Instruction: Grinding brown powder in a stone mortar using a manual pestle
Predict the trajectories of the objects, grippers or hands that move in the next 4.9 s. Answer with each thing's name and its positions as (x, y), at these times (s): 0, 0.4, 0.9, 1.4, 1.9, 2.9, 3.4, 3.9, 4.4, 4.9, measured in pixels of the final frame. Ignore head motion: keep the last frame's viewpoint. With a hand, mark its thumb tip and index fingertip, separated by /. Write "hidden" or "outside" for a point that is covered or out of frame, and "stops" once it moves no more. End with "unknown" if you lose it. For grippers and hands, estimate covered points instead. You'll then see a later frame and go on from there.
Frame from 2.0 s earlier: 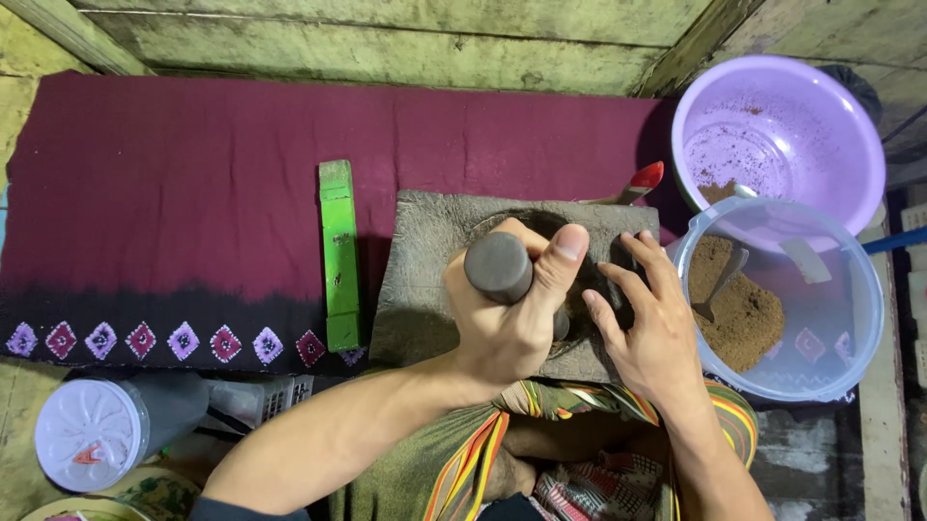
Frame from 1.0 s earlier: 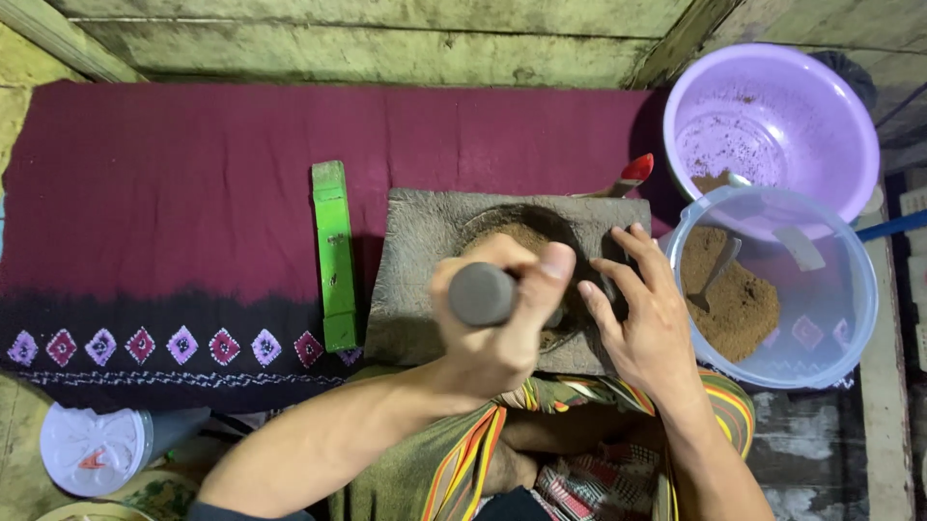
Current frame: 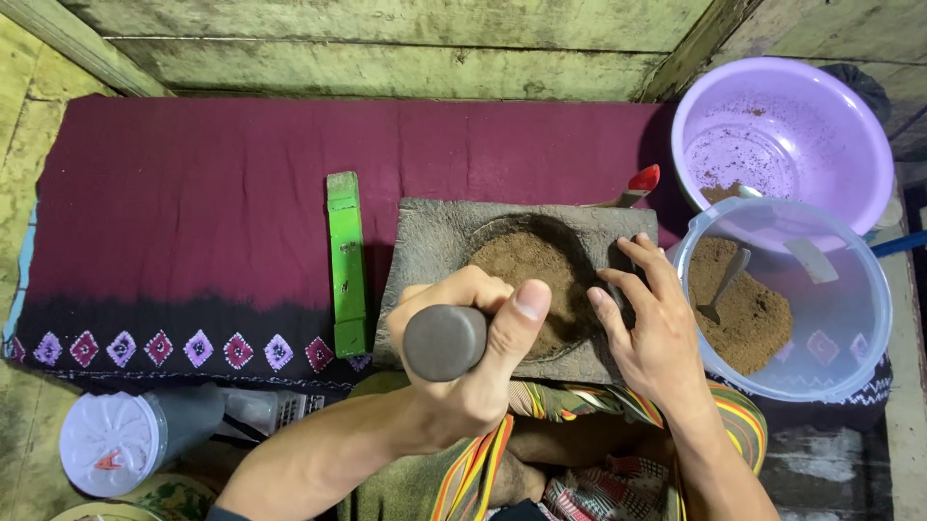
dark grey pestle: (448, 342) (486, 327) (478, 311) (500, 303) (467, 357) (461, 311) (489, 290) (521, 320) (508, 287) (417, 327)
left hand: (535, 295)/(510, 340) (559, 299)/(529, 342) (548, 284)/(516, 330) (562, 282)/(531, 324) (556, 306)/(527, 348) (533, 277)/(520, 327) (558, 262)/(548, 311) (588, 291)/(563, 340) (577, 275)/(550, 319) (513, 286)/(483, 350)

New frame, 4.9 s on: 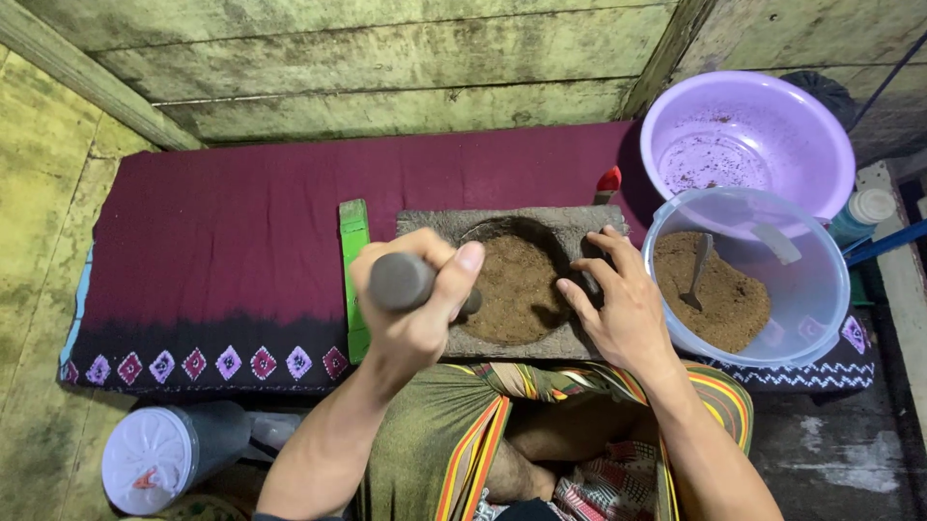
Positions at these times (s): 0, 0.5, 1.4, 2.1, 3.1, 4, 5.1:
dark grey pestle: (406, 284) (416, 272) (433, 261) (419, 251) (443, 216) (479, 191) (491, 216)
left hand: (479, 249)/(459, 303) (472, 234)/(459, 290) (477, 233)/(472, 280) (470, 220)/(463, 270) (486, 194)/(477, 235) (521, 178)/(512, 214) (533, 193)/(523, 235)

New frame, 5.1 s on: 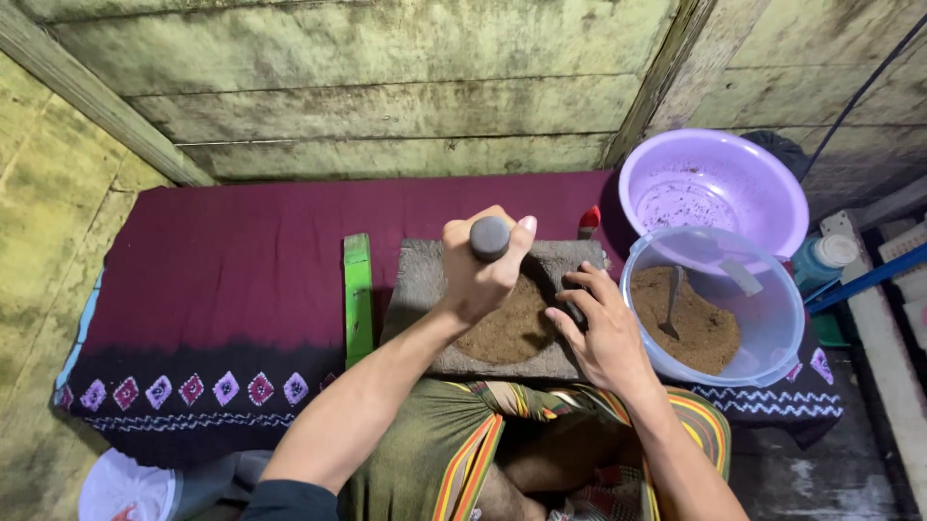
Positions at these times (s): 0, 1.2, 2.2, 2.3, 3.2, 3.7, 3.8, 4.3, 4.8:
dark grey pestle: (490, 239) (424, 259) (447, 249) (445, 256) (426, 266) (432, 268) (447, 273) (449, 265) (430, 241)
left hand: (525, 220)/(517, 255) (474, 233)/(467, 270) (494, 227)/(497, 255) (494, 223)/(487, 265) (478, 233)/(473, 268) (484, 236)/(480, 275) (496, 238)/(495, 275) (499, 227)/(494, 272) (479, 210)/(480, 247)

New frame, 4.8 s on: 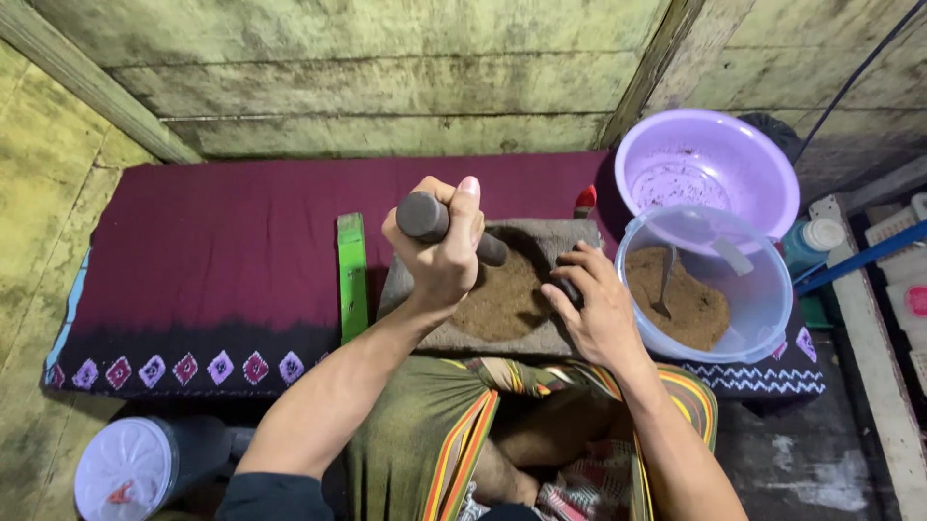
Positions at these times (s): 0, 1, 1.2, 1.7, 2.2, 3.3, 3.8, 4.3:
dark grey pestle: (426, 219) (456, 221) (491, 215) (471, 207) (513, 215) (521, 219) (525, 221) (509, 219)
left hand: (476, 187)/(476, 225) (497, 186)/(502, 224) (520, 184)/(521, 219) (499, 182)/(504, 213) (540, 191)/(534, 227) (555, 194)/(550, 228) (561, 197)/(553, 233) (551, 202)/(544, 235)
right hand: (544, 288)/(555, 276) (543, 286)/(551, 275) (542, 287)/(551, 278) (539, 289)/(548, 278) (540, 292)/(550, 282) (548, 281)/(549, 278) (558, 270)/(553, 272) (557, 270)/(553, 273)

